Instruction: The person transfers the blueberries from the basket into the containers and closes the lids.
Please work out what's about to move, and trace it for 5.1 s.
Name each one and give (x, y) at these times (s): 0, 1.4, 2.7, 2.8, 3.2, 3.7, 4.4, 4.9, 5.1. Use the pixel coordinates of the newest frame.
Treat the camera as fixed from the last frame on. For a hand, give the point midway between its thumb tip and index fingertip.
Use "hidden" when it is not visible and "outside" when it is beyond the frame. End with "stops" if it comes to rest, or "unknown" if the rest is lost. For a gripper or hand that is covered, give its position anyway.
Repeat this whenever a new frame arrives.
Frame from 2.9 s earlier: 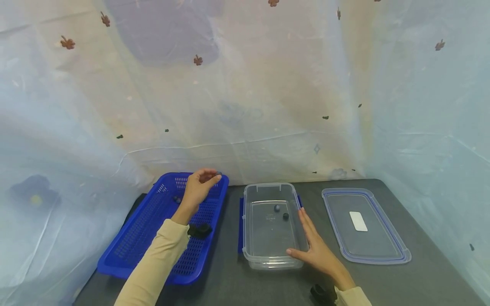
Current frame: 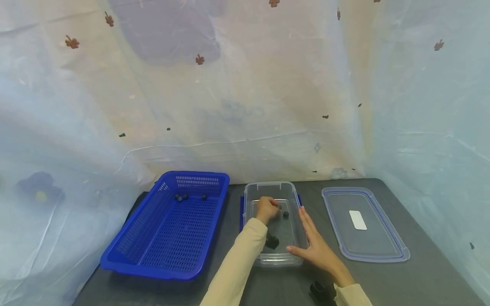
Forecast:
left hand: (276, 210) (271, 184) (199, 180) (198, 183) (198, 194) (198, 196) stops

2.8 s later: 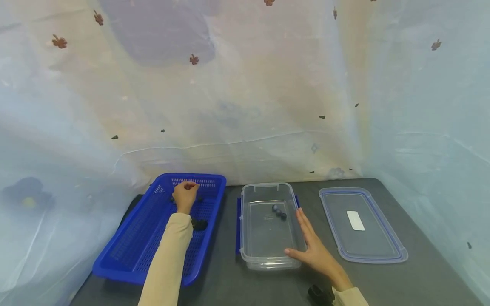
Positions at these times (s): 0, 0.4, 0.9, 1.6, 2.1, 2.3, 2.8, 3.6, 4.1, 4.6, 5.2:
blueberry: (201, 199) (201, 199) (201, 199) (203, 198) (203, 199) (202, 198) (199, 183) (249, 177) (273, 200) (279, 216) (281, 222)
left hand: (193, 185) (194, 197) (194, 198) (198, 201) (197, 201) (197, 200) (193, 186) (246, 179) (269, 202) (275, 216) (276, 220)

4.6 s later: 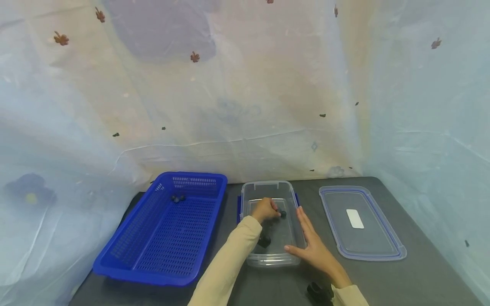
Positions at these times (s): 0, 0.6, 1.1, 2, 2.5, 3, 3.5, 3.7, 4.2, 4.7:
left hand: (275, 214) (276, 218) (276, 199) (225, 162) (188, 165) (171, 180) (170, 194) (170, 197) (174, 200) (175, 201)

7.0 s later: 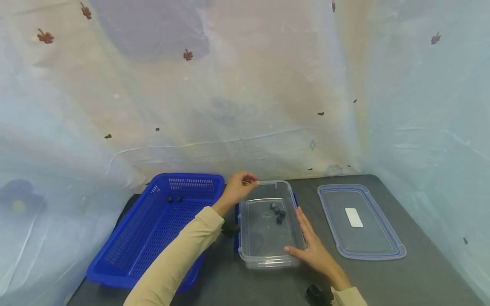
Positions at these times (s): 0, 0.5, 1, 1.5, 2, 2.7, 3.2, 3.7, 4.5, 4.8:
blueberry: (256, 180) (273, 193) (276, 210) (277, 214) stops
left hand: (255, 182) (271, 195) (272, 211) (273, 215) (271, 208) (250, 172) (211, 161) (183, 169) (171, 191) (172, 197)

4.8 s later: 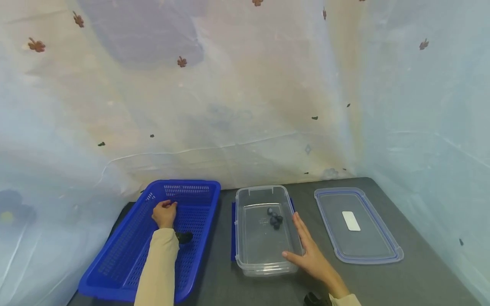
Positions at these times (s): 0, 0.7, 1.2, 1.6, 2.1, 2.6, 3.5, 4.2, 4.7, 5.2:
blueberry: (174, 207) (174, 207) (177, 204) (174, 202) (172, 191) (182, 180) (248, 189) (268, 205) (269, 216) (269, 217)
left hand: (167, 203) (170, 206) (173, 207) (169, 205) (165, 192) (178, 181) (245, 191) (265, 208) (266, 217) (266, 217)

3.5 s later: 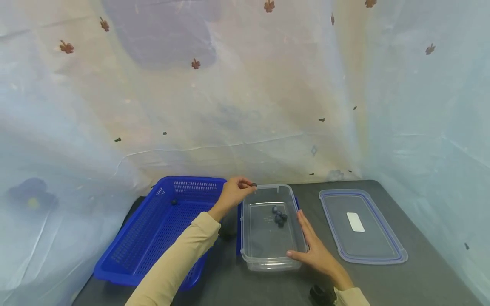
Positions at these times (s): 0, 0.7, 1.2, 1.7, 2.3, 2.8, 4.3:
blueberry: (255, 184) (274, 202) (274, 212) stops
left hand: (252, 188) (270, 206) (271, 214) (271, 215) (272, 203) (268, 179) (198, 167)

